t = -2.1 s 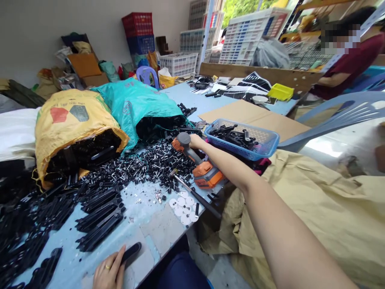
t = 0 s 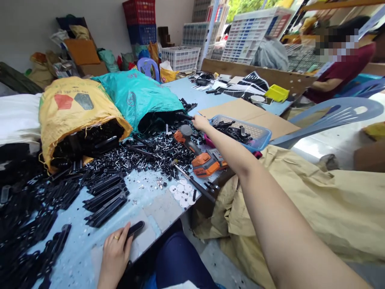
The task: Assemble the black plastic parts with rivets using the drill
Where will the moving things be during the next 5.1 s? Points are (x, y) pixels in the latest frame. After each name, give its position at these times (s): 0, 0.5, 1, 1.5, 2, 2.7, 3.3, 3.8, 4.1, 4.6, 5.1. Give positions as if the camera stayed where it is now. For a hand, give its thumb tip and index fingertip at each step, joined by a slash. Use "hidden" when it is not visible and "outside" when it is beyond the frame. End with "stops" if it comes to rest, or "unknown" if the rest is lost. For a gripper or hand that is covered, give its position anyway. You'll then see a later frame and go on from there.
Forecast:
black hinged plastic part: (135, 229) (128, 238) (131, 230) (124, 237) (125, 234) (129, 231) (128, 232) (129, 231) (128, 232) (127, 234) (137, 246)
long black plastic channel: (185, 117) (114, 240) (134, 254) (132, 245) (136, 237) (141, 239) (141, 239) (145, 234) (158, 222) (158, 222) (151, 247)
left hand: (130, 237)/(132, 223) (106, 240)/(108, 220) (136, 234)/(134, 220) (143, 242)/(134, 230) (148, 223)/(142, 211) (102, 239)/(103, 231) (105, 252)/(110, 240) (105, 252)/(113, 238) (120, 255)/(119, 259) unknown
right hand: (192, 122)/(193, 121) (152, 211)/(144, 208) (157, 236)/(158, 224) (148, 237)/(151, 229) (150, 230)/(155, 220) (164, 183)/(164, 183) (139, 221)/(140, 220) (146, 235)/(138, 224) (112, 260)/(101, 250) (115, 256)/(106, 246) (149, 243)/(162, 233)

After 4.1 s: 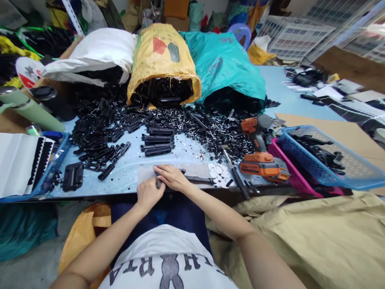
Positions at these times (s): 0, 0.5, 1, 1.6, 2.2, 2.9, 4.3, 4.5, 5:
black hinged plastic part: (168, 172) (167, 172) (173, 183) (168, 175) (158, 157) (155, 160) stops
long black plastic channel: (199, 179) (199, 179) (188, 189) (175, 179) (157, 158) (155, 161) stops
black hinged plastic part: hidden hidden hidden hidden (120, 147) (123, 144) (169, 164) stops
right hand: (158, 178)/(153, 168) (160, 177)/(155, 168) (192, 185)/(198, 187) (167, 150)/(164, 144) (172, 105)/(172, 106) (173, 105)/(173, 106) (171, 172)/(168, 158) (168, 173)/(167, 158) (169, 170)/(168, 155)

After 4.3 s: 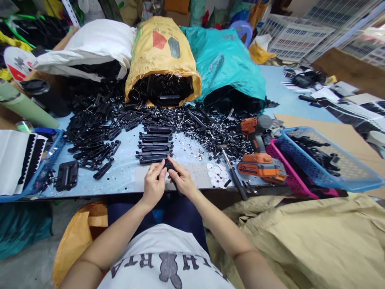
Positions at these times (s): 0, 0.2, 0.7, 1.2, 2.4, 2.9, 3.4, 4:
black hinged plastic part: (168, 165) (167, 165) (166, 163) (168, 169) (174, 179) (169, 170) (166, 166) (166, 170)
left hand: (163, 171)/(165, 160) (163, 171)/(165, 160) (159, 164)/(163, 157) (165, 174)/(169, 177) (168, 181)/(166, 192) (164, 177)/(165, 163) (161, 171)/(164, 161) (164, 171)/(169, 166)
right hand: (170, 172)/(167, 157) (167, 174)/(166, 158) (168, 170)/(167, 154) (175, 173)/(172, 156) (175, 183)/(176, 174) (172, 176)/(169, 159) (167, 174)/(165, 157) (197, 123)/(195, 121)

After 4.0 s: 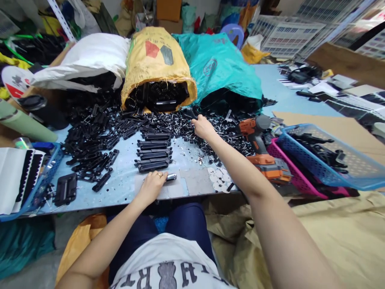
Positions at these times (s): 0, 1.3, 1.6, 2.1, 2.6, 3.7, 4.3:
black hinged plastic part: (166, 177) (157, 185) (156, 185) (156, 187) (160, 181) stops
long black plastic channel: (194, 118) (184, 192) (182, 193) (180, 190) (184, 183) stops
left hand: (163, 179)/(169, 173) (177, 199)/(172, 181) (175, 199)/(171, 180) (174, 194)/(169, 182) (155, 146)/(157, 142) (140, 150)/(141, 150) (134, 180)/(137, 182)
right hand: (195, 127)/(193, 125) (187, 196)/(188, 189) (187, 195)/(186, 187) (187, 188)/(186, 183) (187, 186)/(189, 179) (185, 126)/(184, 128) (172, 177)/(176, 178)

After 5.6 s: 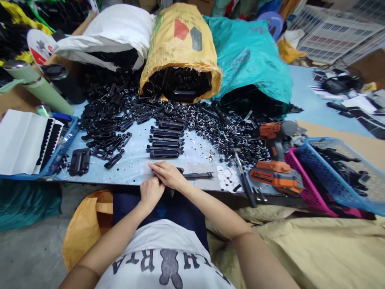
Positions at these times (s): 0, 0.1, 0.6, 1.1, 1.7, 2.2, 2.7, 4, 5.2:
black hinged plastic part: (168, 170) (164, 171) (173, 170) (173, 227) (161, 162) (156, 166) stops
long black plastic channel: (197, 176) (197, 176) (188, 178) (197, 242) (161, 165) (156, 168) stops
orange and gray cordless drill: (277, 151) (277, 151) (277, 151) (277, 151) (277, 151) (276, 148) (196, 107) (173, 120) (154, 141)
left hand: (163, 181)/(157, 184) (163, 179)/(158, 183) (171, 182)/(172, 171) (171, 213)/(177, 217) (178, 161)/(175, 147) (177, 136)/(170, 127) (189, 145)/(179, 132) (180, 159)/(172, 145) (178, 158)/(173, 145)
right hand: (157, 172)/(149, 165) (161, 170)/(150, 163) (185, 182)/(192, 174) (202, 218)/(189, 219) (271, 151)/(286, 147) (257, 140)/(267, 141) (183, 117)/(185, 114) (163, 132)/(166, 131) (145, 158)/(147, 154)

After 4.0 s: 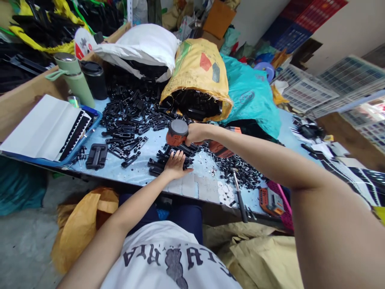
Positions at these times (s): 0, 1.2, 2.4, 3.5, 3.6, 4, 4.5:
orange and gray cordless drill: (194, 135) (176, 152) (227, 140) (220, 161) (220, 160) (213, 168) hidden
left hand: (193, 170)/(185, 155) (192, 169)/(186, 155) (188, 149)/(190, 143) (178, 181)/(180, 163) (178, 179)/(180, 162) (177, 181)/(178, 167) (179, 178)/(181, 162)
right hand: (189, 144)/(189, 143) (174, 164)/(174, 161) (217, 150)/(218, 150) (212, 170)/(212, 166) (211, 172)/(210, 167) (206, 177)/(205, 172) unknown

